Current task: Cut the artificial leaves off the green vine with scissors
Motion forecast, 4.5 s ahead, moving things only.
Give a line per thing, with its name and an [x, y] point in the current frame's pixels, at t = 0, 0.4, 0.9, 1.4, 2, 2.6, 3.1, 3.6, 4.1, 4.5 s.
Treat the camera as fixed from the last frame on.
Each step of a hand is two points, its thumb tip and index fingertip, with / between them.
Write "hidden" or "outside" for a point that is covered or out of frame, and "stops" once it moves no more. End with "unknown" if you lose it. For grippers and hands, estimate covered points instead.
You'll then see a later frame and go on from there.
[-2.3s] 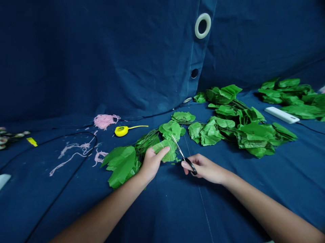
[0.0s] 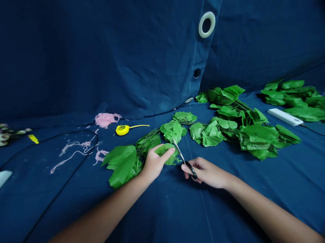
black-handled scissors: [184, 161] [184, 161] [183, 161] [184, 157] [192, 148] [230, 102] [204, 114] [179, 135] [176, 140] [175, 141]
single green artificial leaf: [167, 153] [167, 154] [167, 154] [167, 153] [164, 149] [181, 172] [162, 154] [148, 145] stops
left hand: [174, 149]/[173, 151] [175, 150]/[173, 151] [175, 150]/[173, 150] [173, 149]/[172, 148] [174, 144]/[171, 143] [201, 163]/[187, 104] [172, 129]/[160, 152] [157, 124]/[144, 143] [160, 127]/[152, 140] [161, 127]/[150, 143]
right hand: [183, 168]/[187, 180] [182, 170]/[188, 181] [182, 170]/[188, 181] [182, 166]/[188, 177] [183, 160]/[187, 164] [199, 163]/[211, 156] [205, 137]/[207, 165] [183, 161]/[183, 181] [177, 172]/[182, 180] [177, 174]/[182, 180]

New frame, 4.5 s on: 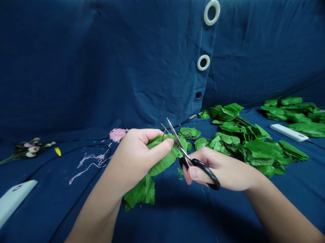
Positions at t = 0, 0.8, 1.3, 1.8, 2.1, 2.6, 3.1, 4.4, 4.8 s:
right hand: [187, 175]/[190, 186] [186, 178]/[189, 185] [186, 179]/[191, 186] [185, 178]/[190, 184] [186, 179]/[190, 184] [187, 177]/[191, 185] [186, 182]/[191, 185] [184, 178]/[193, 183] [185, 179]/[194, 184]

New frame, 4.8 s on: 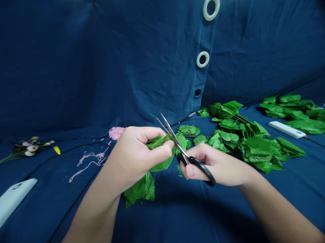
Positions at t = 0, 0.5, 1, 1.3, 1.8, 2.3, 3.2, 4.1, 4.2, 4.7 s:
black-handled scissors: [181, 150] [181, 150] [181, 152] [181, 150] [192, 142] [193, 163] [188, 175] [191, 162] [190, 164] [191, 164]
single green artificial leaf: [161, 153] [161, 153] [160, 153] [160, 153] [173, 161] [181, 183] [185, 183] [175, 175] [174, 171] [168, 172]
left hand: [171, 143]/[167, 153] [171, 146]/[167, 155] [169, 146]/[165, 155] [170, 144]/[162, 154] [183, 154]/[176, 161] [189, 175]/[184, 180] [190, 176]/[192, 178] [182, 166]/[176, 171] [182, 165]/[177, 170] [174, 168]/[169, 167]
right hand: [183, 175]/[192, 180] [182, 174]/[190, 179] [182, 177]/[191, 181] [181, 179]/[191, 180] [190, 154]/[194, 167] [194, 172]/[198, 186] [191, 199]/[195, 195] [193, 168]/[189, 177] [192, 170]/[189, 181] [191, 174]/[194, 181]

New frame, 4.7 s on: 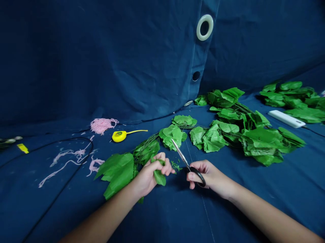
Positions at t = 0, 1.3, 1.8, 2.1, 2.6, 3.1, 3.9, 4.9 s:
black-handled scissors: [186, 163] [184, 169] [182, 171] [181, 171] [189, 162] [193, 162] [192, 164] [185, 165]
single green artificial leaf: [159, 173] [167, 174] [167, 173] [167, 174] [176, 185] [179, 177] [175, 177] [165, 162]
left hand: [166, 169]/[160, 168] [170, 158]/[169, 165] [166, 156]/[165, 166] [165, 156]/[166, 165] [179, 173]/[177, 175] [174, 176]/[179, 163] [188, 183]/[186, 181] [175, 164]/[174, 169]
right hand: [186, 177]/[189, 181] [185, 181]/[188, 187] [185, 189]/[193, 193] [184, 189]/[199, 188] [184, 179]/[188, 176] [186, 181]/[197, 177] [184, 183]/[195, 178] [183, 179]/[183, 183]

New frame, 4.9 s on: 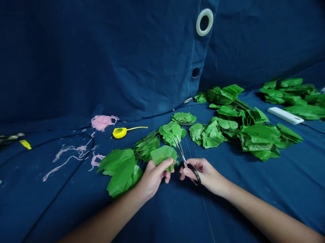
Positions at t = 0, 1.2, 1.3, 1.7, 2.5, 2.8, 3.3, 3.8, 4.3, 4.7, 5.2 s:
single green artificial leaf: [164, 157] [160, 153] [160, 153] [161, 153] [165, 157] [165, 156] [165, 156] [166, 157] [166, 158] [170, 164] [168, 161]
right hand: [182, 172]/[181, 177] [182, 177]/[184, 179] [181, 178]/[185, 178] [180, 177]/[184, 178] [179, 175]/[183, 178] [178, 176]/[183, 179] [178, 176]/[182, 178] [178, 177]/[187, 179] [183, 175]/[195, 176] [183, 178]/[194, 178] [181, 175]/[184, 183]

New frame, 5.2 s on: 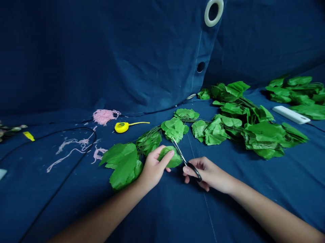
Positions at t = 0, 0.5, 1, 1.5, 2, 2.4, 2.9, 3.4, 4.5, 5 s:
right hand: [184, 170]/[186, 179] [183, 170]/[188, 176] [183, 170]/[195, 171] stops

